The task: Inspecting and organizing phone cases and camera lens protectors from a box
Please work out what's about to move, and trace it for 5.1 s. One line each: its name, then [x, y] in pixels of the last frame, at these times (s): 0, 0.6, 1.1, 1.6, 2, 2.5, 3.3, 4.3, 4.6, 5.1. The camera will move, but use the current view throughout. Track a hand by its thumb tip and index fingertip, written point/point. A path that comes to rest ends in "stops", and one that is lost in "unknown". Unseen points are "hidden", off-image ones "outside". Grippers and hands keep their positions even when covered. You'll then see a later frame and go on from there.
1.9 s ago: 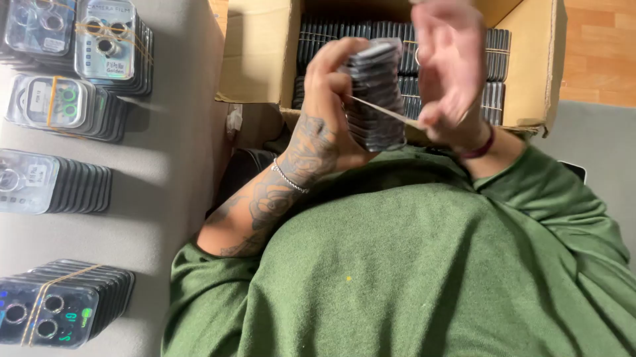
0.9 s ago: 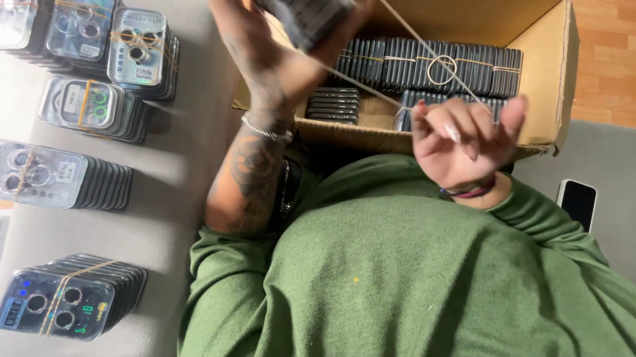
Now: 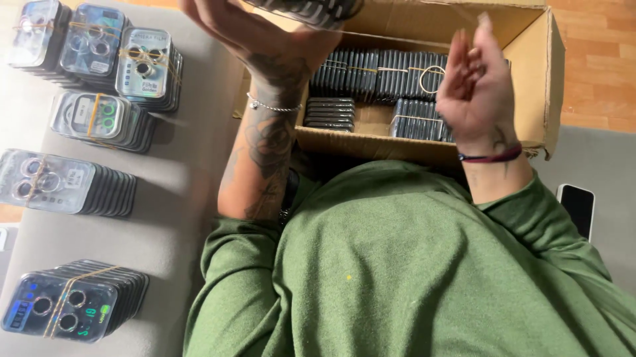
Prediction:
banded stack of lens protectors: hidden hidden [350, 39] [423, 172] [415, 179] [404, 155] [438, 124] [411, 190] [409, 193] [414, 194]
beige rubber band: [437, 10] [347, 37] [387, 89] [452, 215] [448, 220] [459, 220] [497, 187] [421, 190] [421, 192] [404, 201]
right hand: [479, 26]/[474, 50] [428, 18]/[379, 31] [388, 117]/[418, 60] [454, 240]/[446, 172] [448, 249]/[435, 174] [475, 272]/[471, 177] [522, 271]/[519, 136] [403, 217]/[397, 163] [410, 215]/[397, 175] [416, 221]/[397, 172]

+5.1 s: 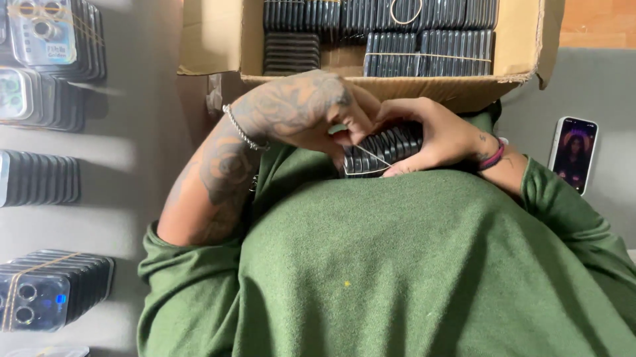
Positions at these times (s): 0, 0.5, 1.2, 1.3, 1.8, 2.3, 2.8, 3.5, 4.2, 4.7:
banded stack of lens protectors: [383, 150] [376, 150] [380, 142] [381, 141] [383, 144] [378, 137] [376, 130] [368, 127] [365, 131] [366, 124]
beige rubber band: [372, 159] [357, 173] [359, 159] [358, 159] [360, 163] [372, 163] [376, 144] [368, 134] [362, 145] [367, 137]
left hand: [343, 175]/[337, 147] [337, 185]/[343, 180] [346, 175]/[336, 154] [347, 174]/[336, 153] [346, 174]/[332, 131] [359, 166]/[356, 102] [374, 151]/[362, 121] [354, 151]/[355, 102] [364, 162]/[360, 120] [337, 158]/[342, 89]
right hand: [389, 180]/[364, 126] [384, 181]/[358, 113] [384, 168]/[369, 99] [384, 169]/[371, 100] [381, 176]/[375, 106] [382, 163]/[375, 81] [397, 138]/[384, 97] [395, 155]/[391, 123] [395, 157]/[388, 141] [394, 138]/[392, 101]

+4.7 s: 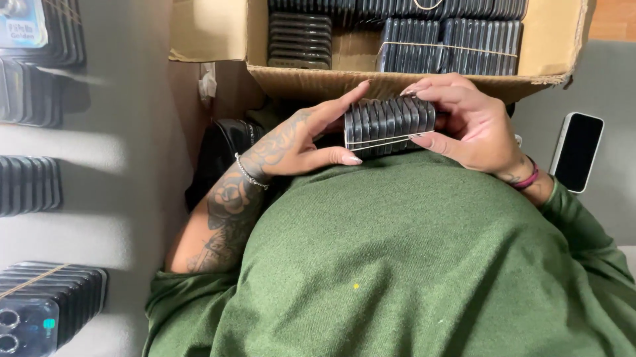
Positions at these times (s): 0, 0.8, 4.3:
banded stack of lens protectors: [390, 125] [391, 129] [388, 140]
beige rubber band: [390, 140] [393, 137] [393, 162]
left hand: [356, 163]/[364, 84] [356, 144]/[365, 95] [361, 163]/[409, 109]
right hand: [418, 140]/[420, 100] [429, 129]/[415, 97] unknown

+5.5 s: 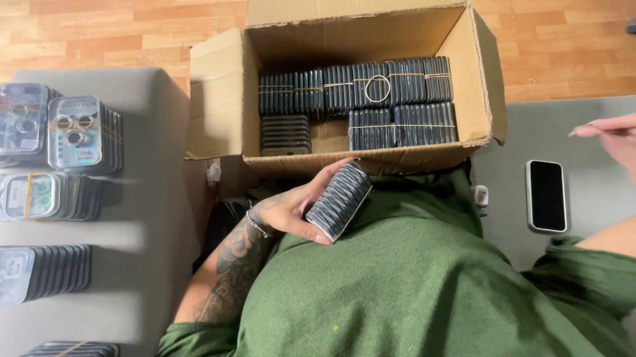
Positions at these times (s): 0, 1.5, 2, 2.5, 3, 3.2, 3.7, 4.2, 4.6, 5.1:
banded stack of lens protectors: [339, 201] [331, 201] [332, 198] [330, 196] [329, 197] [328, 197] stops
beige rubber band: [353, 213] [312, 203] [314, 201] [312, 203] [310, 203] stops
smartphone in white case: [547, 195] [355, 94] [346, 107] [329, 115] [329, 118] [325, 118] [321, 123] [315, 125] [314, 126] [429, 133]
left hand: [324, 242]/[351, 161] [327, 248]/[331, 159] [329, 245]/[332, 158] [329, 243]/[326, 156] stops
right hand: [596, 131]/[580, 133] [404, 87]/[372, 62] [378, 114]/[375, 77] [383, 110]/[363, 85] [367, 129]/[364, 87] [360, 134]/[358, 92] [358, 137]/[356, 92] [368, 126]/[360, 88] [374, 122]/[360, 88] [529, 120]/[530, 98]

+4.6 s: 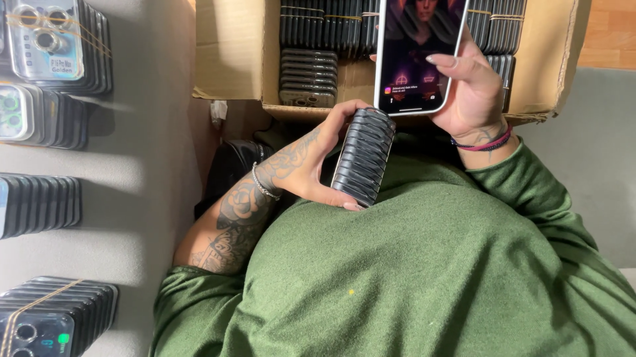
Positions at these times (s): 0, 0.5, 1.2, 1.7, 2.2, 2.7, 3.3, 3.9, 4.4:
banded stack of lens protectors: [364, 157] [365, 153] [346, 134] [379, 95] [394, 97] [394, 106] [384, 86] [359, 66] [372, 88]
beige rubber band: [341, 159] [338, 161] [369, 136] [380, 95] [394, 37] [398, 47] [377, 25] [360, 83] [373, 105]
smartphone in white case: [420, 46] [548, 82] [570, 182] stops
left hand: [353, 210]/[366, 106] [350, 208]/[371, 100] [356, 198]/[306, 61] [397, 176]/[315, 22] [364, 178]/[346, 27] [374, 171]/[348, 32] [391, 137]/[333, 12] [343, 107]/[325, 27] [353, 124]/[347, 42]
right hand: [437, 64]/[428, 13] [611, 87]/[622, 58] [613, 134]/[611, 142] [470, 134]/outside [475, 130]/outside [455, 142]/[460, 4] [465, 90]/outside [374, 129]/[390, 7] [357, 128]/[406, 59]

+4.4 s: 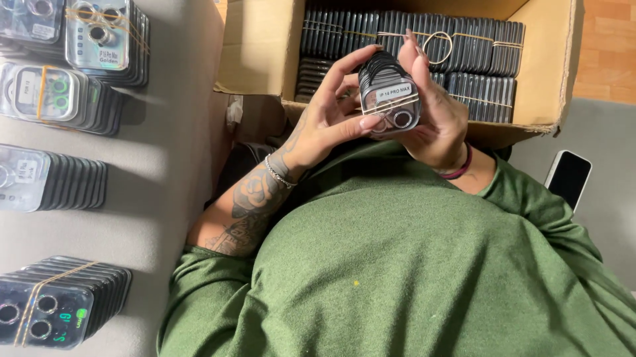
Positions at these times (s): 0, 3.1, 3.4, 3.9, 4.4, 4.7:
banded stack of lens protectors: [389, 93] hidden [513, 28] stops
beige rubber band: [392, 104] hidden hidden [523, 16] stops
loose stack of lens protectors: [310, 79] [310, 79] [310, 79] [306, 84] [324, 74] [375, 50]
left hand: [373, 121]/[370, 49] [301, 114]/[301, 119] [329, 117]/[312, 59] [326, 109]/[285, 19] [279, 33]/[278, 5] [338, 38]/[364, 49]
right hand: [374, 127]/[425, 63] [445, 50]/[434, 21] [365, 110]/[344, 55] [330, 123]/[318, 56] [351, 104]/[309, 45] [390, 70]/[377, 33]

